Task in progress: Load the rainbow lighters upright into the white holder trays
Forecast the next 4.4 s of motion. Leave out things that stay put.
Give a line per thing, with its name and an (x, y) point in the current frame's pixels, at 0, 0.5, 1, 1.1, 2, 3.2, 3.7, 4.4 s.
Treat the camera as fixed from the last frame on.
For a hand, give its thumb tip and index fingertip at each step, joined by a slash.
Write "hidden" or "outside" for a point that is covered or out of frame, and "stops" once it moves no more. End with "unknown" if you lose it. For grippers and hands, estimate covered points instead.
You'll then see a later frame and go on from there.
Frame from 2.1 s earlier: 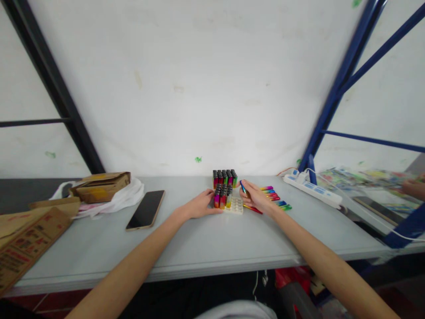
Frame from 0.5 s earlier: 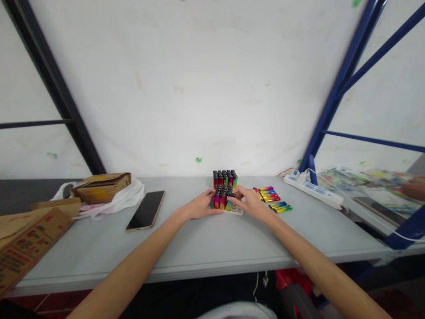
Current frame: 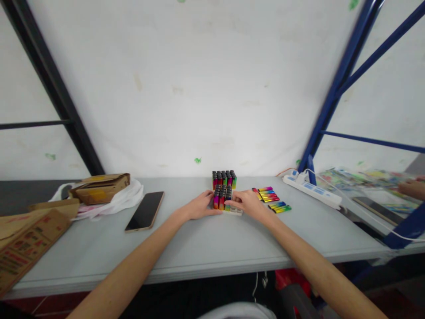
red and gold lighter: (252, 209) (252, 209) (245, 202) (243, 206) (248, 209) (244, 193) (244, 193) (237, 191)
right hand: (226, 203)/(235, 205) (245, 202)/(244, 202) (246, 191)/(244, 187) (244, 192)/(243, 190) (250, 212)/(250, 206) (242, 183)/(248, 197) (242, 182)/(242, 196) (234, 190)/(236, 186)

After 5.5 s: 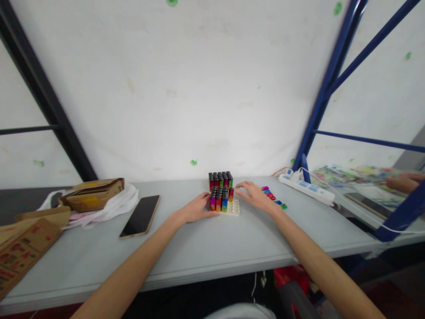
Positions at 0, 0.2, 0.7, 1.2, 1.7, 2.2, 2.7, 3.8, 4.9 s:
red and gold lighter: hidden (253, 194) (239, 197) (239, 197) (240, 190) (244, 187) (241, 193) (232, 195) (231, 198)
right hand: (237, 192)/(236, 190) (252, 189)/(253, 183) (240, 194)/(239, 189) (238, 191)/(240, 190) (237, 190)/(238, 190) (239, 180)/(237, 183) (234, 192)/(244, 199) (230, 195)/(234, 201) (245, 190)/(243, 191)

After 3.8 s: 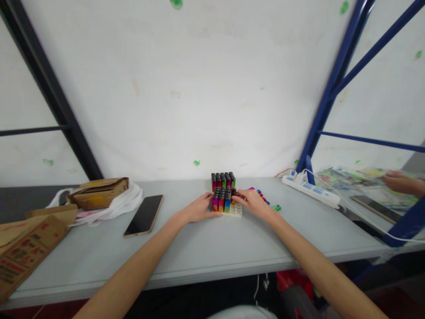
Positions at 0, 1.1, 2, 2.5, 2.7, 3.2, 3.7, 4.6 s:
pink rainbow lighter: hidden (249, 190) (250, 186) (245, 192) (246, 192) (243, 189) (234, 198) (233, 200)
right hand: (232, 196)/(237, 202) (247, 191)/(245, 192) (248, 177)/(247, 188) (236, 188)/(244, 199) (238, 190)/(245, 200) (239, 186)/(240, 195) (232, 199)/(236, 204) (261, 192)/(261, 192)

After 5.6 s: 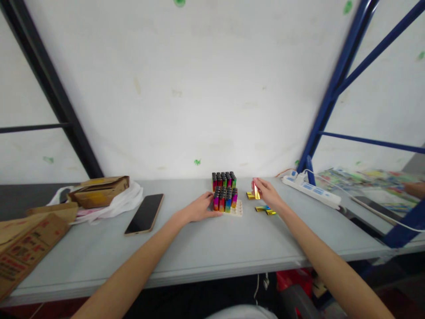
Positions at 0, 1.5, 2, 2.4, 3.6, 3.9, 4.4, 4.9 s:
red and gold lighter: (256, 189) (243, 195) (235, 201) stops
right hand: (253, 180)/(253, 188) (238, 195)/(244, 204) (234, 201)/(238, 206) (246, 190)/(247, 196) (255, 178)/(253, 184) (241, 187)/(246, 196) (243, 193)/(250, 201) (240, 191)/(242, 197)

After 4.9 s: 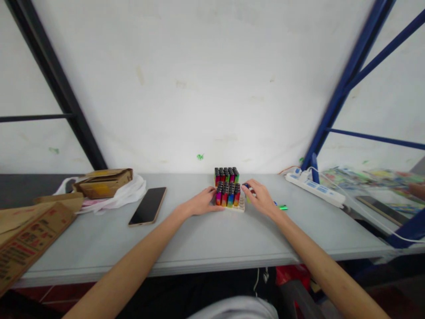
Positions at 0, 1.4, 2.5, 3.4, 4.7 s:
blue rainbow lighter: (248, 189) (237, 198) (236, 202) stops
red and gold lighter: (262, 194) (262, 194) (256, 186) (254, 187) (244, 192)
right hand: (243, 187)/(244, 192) (234, 199)/(241, 205) (254, 186)/(252, 184) (246, 183)/(253, 195) (241, 190)/(244, 195)

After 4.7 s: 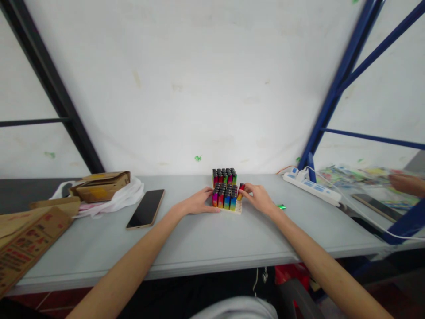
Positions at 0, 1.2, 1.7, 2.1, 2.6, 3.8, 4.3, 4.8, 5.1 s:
blue rainbow lighter: hidden (254, 180) (249, 185) (251, 188) (250, 183) (240, 193) stops
green and gold lighter: (280, 207) (280, 207) (280, 207) (280, 207) (280, 207) (280, 207) (275, 205) (254, 182) (252, 182)
right hand: (238, 190)/(241, 196) (252, 178)/(252, 179) (242, 180)/(244, 188) (244, 185)/(249, 194) (248, 180)/(244, 184) (252, 190)/(254, 197) (274, 208)/(274, 206) (252, 179)/(254, 185) (248, 174)/(248, 188)

